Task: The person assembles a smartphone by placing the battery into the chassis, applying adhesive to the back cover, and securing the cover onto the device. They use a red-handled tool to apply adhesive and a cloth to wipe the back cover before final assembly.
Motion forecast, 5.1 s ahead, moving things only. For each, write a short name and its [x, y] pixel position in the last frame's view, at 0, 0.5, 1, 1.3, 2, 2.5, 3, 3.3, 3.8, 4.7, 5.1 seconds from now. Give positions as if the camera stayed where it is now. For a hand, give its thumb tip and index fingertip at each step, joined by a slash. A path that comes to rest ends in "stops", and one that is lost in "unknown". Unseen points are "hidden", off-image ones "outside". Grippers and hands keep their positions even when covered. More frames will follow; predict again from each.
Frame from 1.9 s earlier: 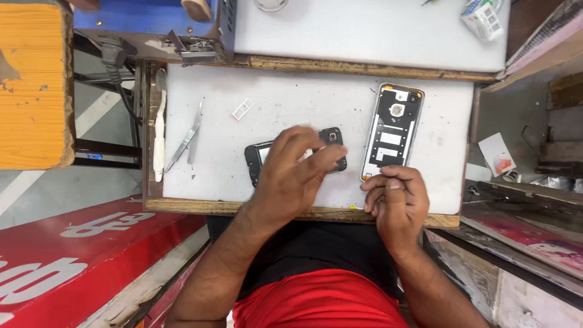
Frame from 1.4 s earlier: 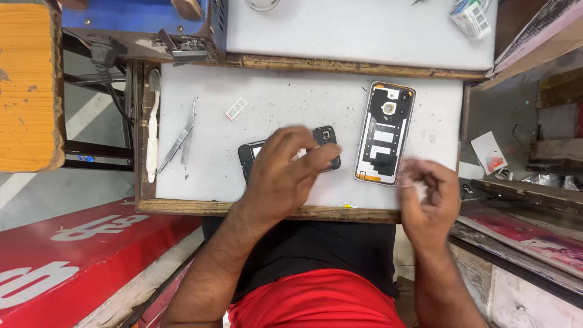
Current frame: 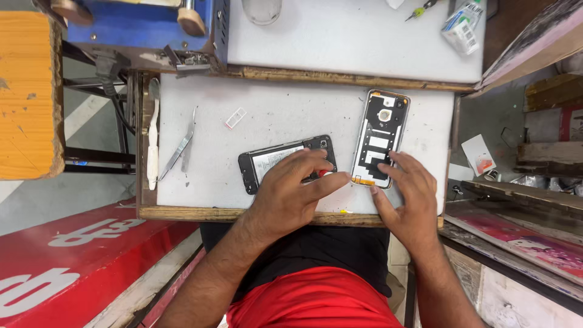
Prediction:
black smartphone body with battery: [287, 163] [287, 163] [287, 163] [291, 167] [288, 162] [224, 156] [222, 168] [269, 175] [368, 155] [341, 161] [345, 162]
phone back cover with black and white interior: [381, 138] [378, 146] [391, 161] [400, 155] [409, 170] [311, 178] [292, 183] [292, 183] [300, 182] [250, 147] [250, 147]
red-handled screwdriver: [323, 172] [330, 106] [337, 34] [328, 129] [328, 129] [328, 129] [326, 123] [367, 108] stops
left hand: [321, 182]/[345, 175] [321, 162]/[333, 137] [335, 70]/[357, 48] [285, 199]/[289, 149] [275, 177]/[274, 161] [217, 175]/[206, 162] [208, 185]/[209, 169] [253, 193]/[256, 177] [306, 222]/[293, 187] [318, 193]/[312, 164] [321, 195]/[317, 163]
right hand: [375, 189]/[383, 166] [370, 197]/[374, 190] [368, 207]/[376, 206] [383, 199]/[391, 199] [406, 225]/[416, 223] [278, 229]/[287, 222] [346, 135]/[351, 124] [366, 149]/[371, 126] [385, 166]/[379, 151] [333, 203]/[338, 166] [331, 195]/[340, 169]

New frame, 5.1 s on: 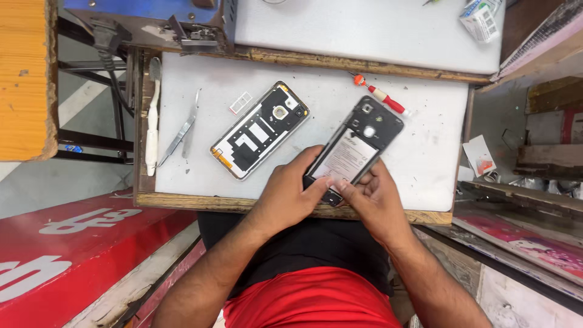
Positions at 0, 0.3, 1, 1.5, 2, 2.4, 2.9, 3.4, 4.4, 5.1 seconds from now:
phone back cover with black and white interior: [260, 129] [260, 129] [261, 133] [334, 180] [328, 193] stops
metal tweezers: [181, 133] [181, 133] [181, 133] [181, 133] [181, 133] [198, 102] [188, 126] stops
left hand: [330, 181]/[326, 148] [325, 170]/[325, 137] [263, 171]/[246, 136] [312, 199]/[295, 167] [169, 148]/[148, 130] [212, 112]/[196, 96] [396, 50]/[387, 35] outside outside outside
right hand: [339, 182]/[348, 156] [347, 178]/[354, 152] [391, 172]/[388, 161] [344, 169]/[344, 145] [335, 182]/[333, 152] [333, 182]/[330, 154] [333, 182]/[327, 160] [334, 183]/[326, 160] [332, 178]/[327, 153] [332, 180]/[326, 154]

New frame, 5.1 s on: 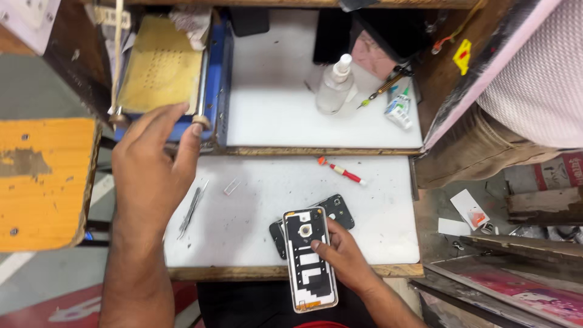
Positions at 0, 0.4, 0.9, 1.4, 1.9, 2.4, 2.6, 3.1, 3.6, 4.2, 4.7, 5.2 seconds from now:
phone back cover with black and white interior: [310, 260] [310, 257] [310, 258] [312, 260] [308, 265] [305, 265] [308, 269] [312, 274] [310, 277] [310, 274] stops
red-handled screwdriver: [342, 170] [342, 170] [342, 170] [342, 170] [342, 170] [342, 170] [342, 170] [342, 170] [359, 175] [286, 266] [287, 265] [279, 262]
floral cloth: [193, 25] [166, 72] [127, 139] [80, 219] [154, 275] [228, 263] [228, 262] [273, 274] [276, 274] [234, 261] stops
left hand: [200, 124]/[186, 99] [226, 35]/[220, 20] [224, 38]/[225, 36] [148, 209]/[163, 203] [216, 270]/[212, 274] [295, 244]/[299, 233] [296, 242]/[297, 233] [306, 236]/[314, 216] [335, 178]/[339, 169] [303, 259]/[295, 253] [302, 254]/[295, 250] [298, 252]/[288, 249]
right hand: [313, 244]/[307, 222] [312, 245]/[308, 221] [313, 244]/[309, 219] [316, 246]/[313, 224] [313, 252]/[308, 228] [311, 257]/[304, 231] [310, 256]/[304, 231] [316, 245]/[312, 233] [313, 247]/[309, 236] stops

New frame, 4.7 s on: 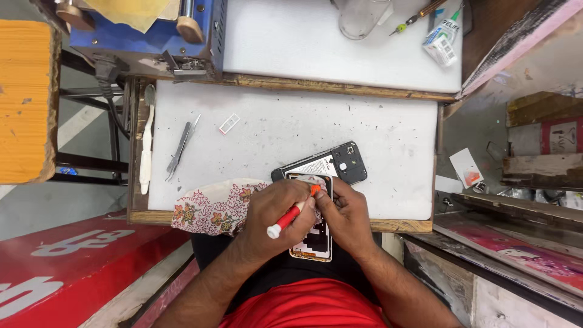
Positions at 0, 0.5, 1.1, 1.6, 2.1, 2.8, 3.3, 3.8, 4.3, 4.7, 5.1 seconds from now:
red-handled screwdriver: [292, 212] [284, 209] [288, 210] [283, 209] [275, 215] [281, 216] [288, 213] [295, 212] [283, 214] [285, 213] [290, 212]
left hand: [310, 202]/[303, 197] [305, 200]/[295, 195] [307, 200]/[300, 197] [302, 199]/[297, 197] [295, 205]/[287, 208] [304, 206]/[296, 204] [306, 204]/[298, 201] [310, 200]/[298, 203] [305, 205]/[293, 206] [309, 202]/[297, 201] [310, 202]/[300, 201]
right hand: [318, 193]/[312, 183] [317, 194]/[312, 184] [317, 194]/[311, 184] [315, 196]/[311, 184] [309, 208]/[307, 182] [313, 206]/[313, 174] [315, 204]/[313, 174] [319, 198]/[317, 171] stops

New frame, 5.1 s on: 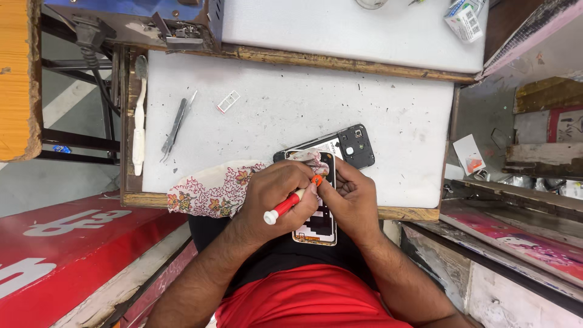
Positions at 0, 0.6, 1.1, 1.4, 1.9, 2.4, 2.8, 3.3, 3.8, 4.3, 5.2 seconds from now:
phone back cover with black and white interior: [314, 203] [315, 204] [316, 205] [315, 206] [323, 202] [393, 201] [395, 196] [389, 199] [385, 197] stops
red-handled screwdriver: [292, 200] [291, 198] [292, 197] [292, 194] [285, 178] [311, 140] [332, 153] [331, 157] [334, 147] [348, 132] [216, 132]
floral cloth: [228, 189] [227, 189] [226, 190] [226, 190] [219, 196] [264, 189] [264, 183] [262, 180] [260, 181] [269, 183] [257, 170]
left hand: [314, 189]/[304, 188] [311, 190]/[299, 189] [315, 189]/[303, 188] [317, 189]/[306, 186] [314, 182]/[307, 152] [323, 137]/[329, 128] [337, 154]/[344, 139] [334, 154]/[346, 139] [331, 163]/[344, 140] [344, 156]/[357, 133] [228, 127]/[223, 112]
right hand: [319, 182]/[318, 157] [319, 184]/[318, 159] [320, 185]/[319, 158] [321, 184]/[320, 157] [320, 180]/[322, 157] [413, 173]/[409, 161] [420, 169]/[413, 163] [413, 168]/[403, 153] [407, 168]/[399, 155] stops

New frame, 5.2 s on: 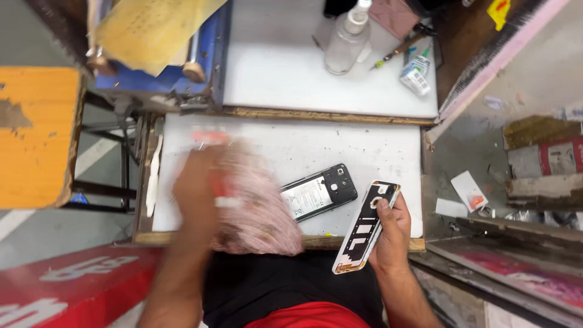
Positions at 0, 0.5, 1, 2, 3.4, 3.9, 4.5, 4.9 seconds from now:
phone back cover with black and white interior: [366, 228] [363, 222] [353, 215] [335, 228] [260, 199] [257, 199] [259, 197] [264, 195]
red-handled screwdriver: [219, 173] [188, 162] [237, 182] [235, 162] stops
floral cloth: [251, 202] [155, 178] [148, 186] stops
clear spray bottle: [347, 41] [347, 41] [347, 41] [347, 41] [260, 38] [242, 31] stops
left hand: [227, 168]/[223, 156] [197, 160]/[189, 138] [236, 187]/[242, 168] [298, 229]/[307, 201] [226, 209]/[272, 184] [224, 211]/[268, 185] [228, 210]/[271, 182] [233, 212]/[275, 183]
right hand: [381, 200]/[377, 187] [377, 194]/[374, 182] [365, 191]/[363, 176] [352, 208]/[355, 192] [251, 49]/outside outside outside [332, 107]/[334, 98]

